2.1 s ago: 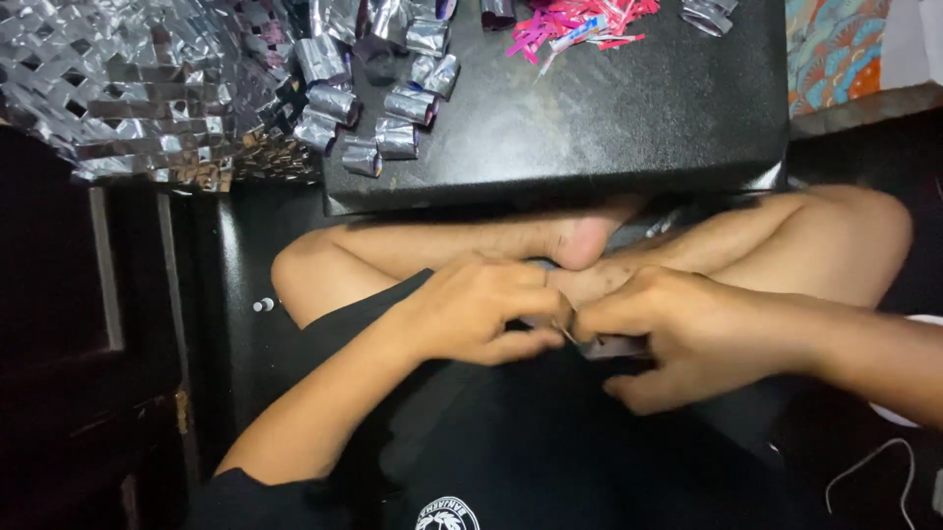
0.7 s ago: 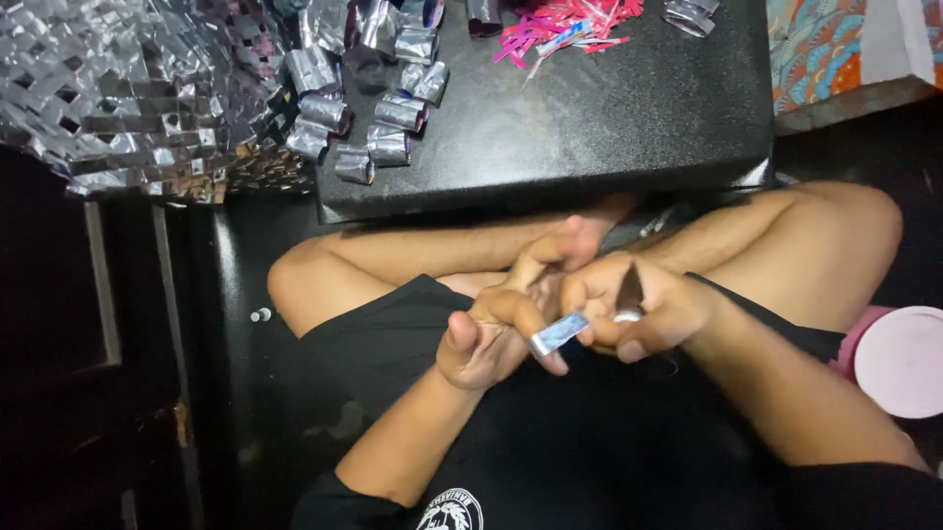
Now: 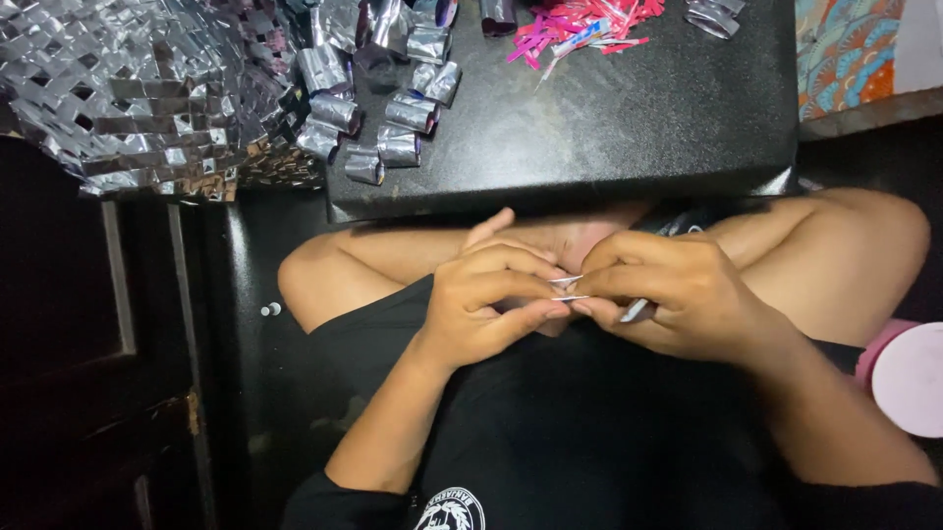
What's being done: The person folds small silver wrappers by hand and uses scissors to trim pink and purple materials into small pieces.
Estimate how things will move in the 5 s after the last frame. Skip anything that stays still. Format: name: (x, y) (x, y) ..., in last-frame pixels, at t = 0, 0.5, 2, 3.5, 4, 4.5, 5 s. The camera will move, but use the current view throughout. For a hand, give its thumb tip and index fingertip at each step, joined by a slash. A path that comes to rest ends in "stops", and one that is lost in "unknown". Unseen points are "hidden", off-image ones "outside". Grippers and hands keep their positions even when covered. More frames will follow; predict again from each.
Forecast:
scissors with black and grey handles: (635, 311) (629, 270) (608, 285) (616, 286) (706, 227) (650, 110) (675, 90)
folded silver wrapper with blue print: (569, 290) (580, 265) (572, 225) (578, 213) (538, 212) (549, 101) outside
left hand: (560, 314)/(555, 307) (560, 279)/(554, 263) (556, 245)/(537, 243) (550, 237)/(530, 201) (506, 237)/(475, 251) (532, 122)/(521, 102) (567, 101)/(549, 52)
right hand: (583, 305)/(582, 296) (581, 274)/(577, 263) (598, 235)/(562, 203) (603, 248)/(599, 153) (721, 148)/(693, 99) (574, 112)/(579, 68) (678, 17)/outside

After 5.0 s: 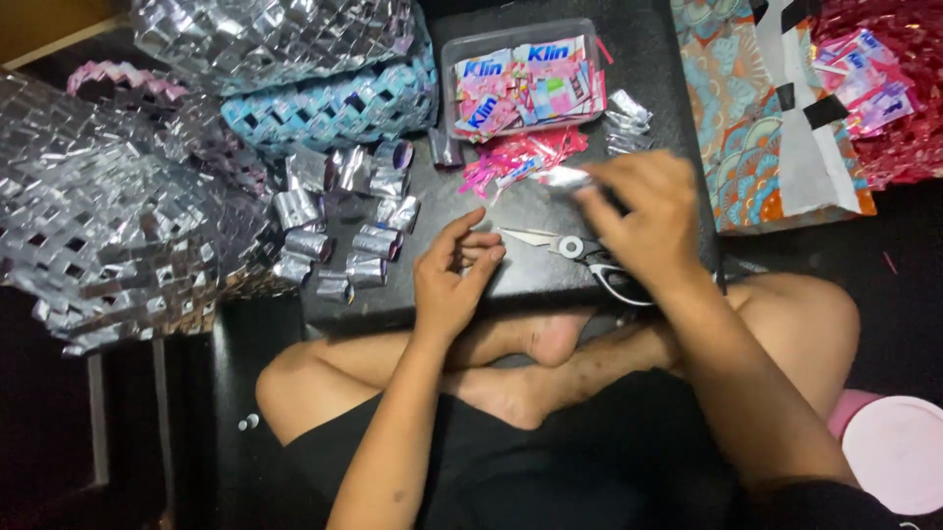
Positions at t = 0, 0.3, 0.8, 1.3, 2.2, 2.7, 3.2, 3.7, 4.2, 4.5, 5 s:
folded silver wrapper with blue print: (561, 178) (634, 134) (616, 150) stops
silver wrapper with pink inside: (386, 181) (386, 181) (386, 181) (429, 209) (511, 260) (524, 287) (546, 304) (530, 318) (539, 311) (538, 297) (538, 294)
left hand: (501, 250)/(481, 212) (509, 254)/(491, 218) (484, 253)/(474, 226) (386, 198)/(351, 170) (529, 309)/(489, 263) (543, 345)/(512, 297) (520, 355)/(506, 347) (503, 351)/(502, 348) (510, 373)/(498, 360) (503, 348)/(491, 295) (498, 323)/(498, 306)
right hand: (581, 188)/(583, 173) (638, 144)/(649, 129) (637, 141)/(647, 121) (633, 141)/(638, 123) (527, 287)/(518, 252) (526, 304)/(529, 306) (505, 338)/(516, 334) (513, 378)/(513, 352) (519, 359)/(541, 352) (530, 344)/(517, 281) (533, 319)/(534, 311)

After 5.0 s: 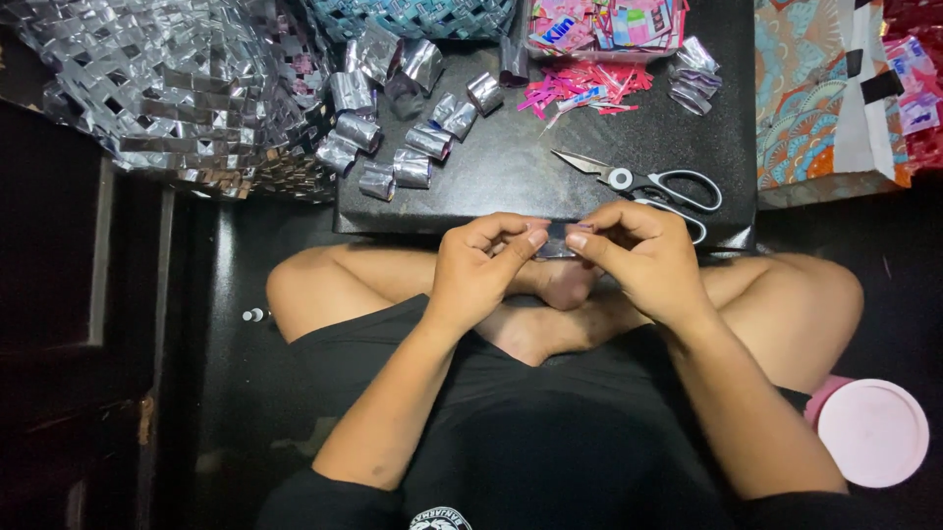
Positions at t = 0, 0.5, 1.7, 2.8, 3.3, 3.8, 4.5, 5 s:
left hand: (541, 238)/(543, 222) (540, 242)/(546, 215) (546, 245)/(543, 225) (548, 234)/(547, 217) (559, 244)/(553, 214) (548, 236)/(548, 226) (562, 243)/(558, 221) (543, 224)/(537, 209)
right hand: (575, 242)/(577, 234) (584, 238)/(580, 222) (573, 244)/(576, 223) (586, 237)/(597, 225) (567, 239)/(578, 221) (577, 240)/(578, 245) (575, 236)/(575, 225) (595, 190)/(595, 168)

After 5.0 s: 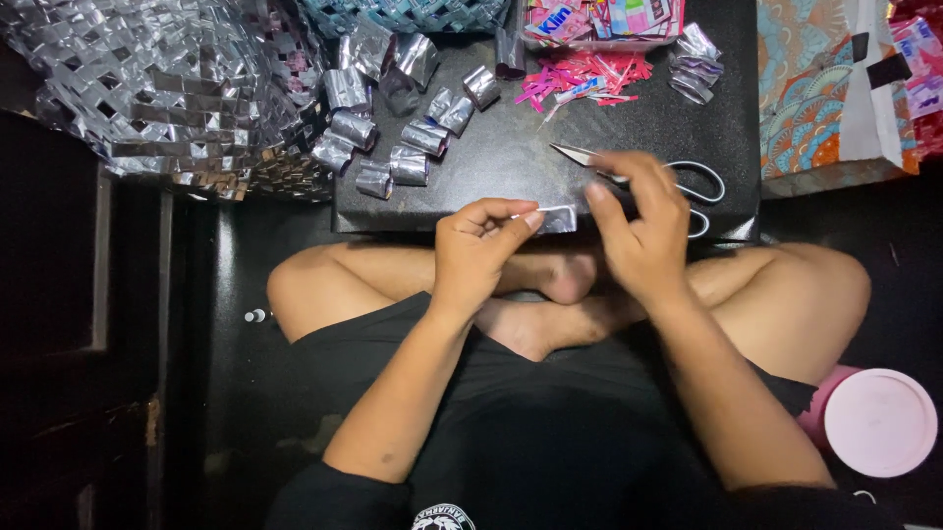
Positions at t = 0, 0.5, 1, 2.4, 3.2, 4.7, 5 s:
scissors with black and grey handles: (637, 177) (622, 171) (582, 281) (618, 260) (613, 278) (678, 158) (692, 159)
silver wrapper with pink inside: (550, 219) (536, 203) (546, 199) (553, 220) (557, 216) (538, 216) (564, 201)
left hand: (540, 218)/(534, 203) (524, 210)/(514, 197) (528, 210)/(520, 198) (540, 236)/(540, 218) (545, 234)/(529, 201) (514, 225)/(527, 269) (542, 210)/(546, 247)
right hand: (591, 183)/(592, 160) (592, 171)/(603, 157) (554, 225)/(524, 190) (588, 208)/(588, 209) (578, 246)/(543, 220) (635, 145)/(637, 111) (594, 191)/(580, 170)

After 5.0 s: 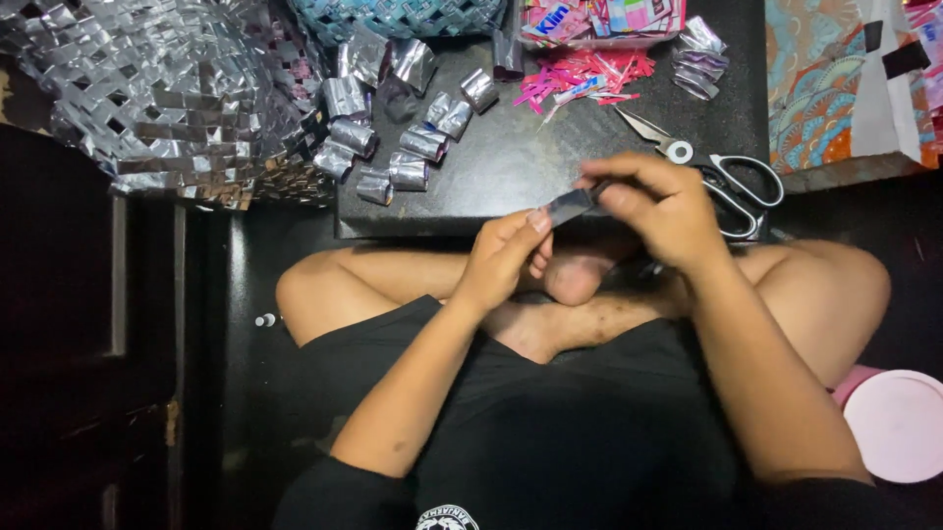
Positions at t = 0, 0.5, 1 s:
silver wrapper with pink inside: (569, 206) (574, 161) (576, 170)
left hand: (546, 215)/(551, 253) (574, 175)/(572, 160) (572, 181)/(572, 191)
right hand: (598, 196)/(584, 175) (595, 160)/(595, 170) (599, 172)/(600, 155)

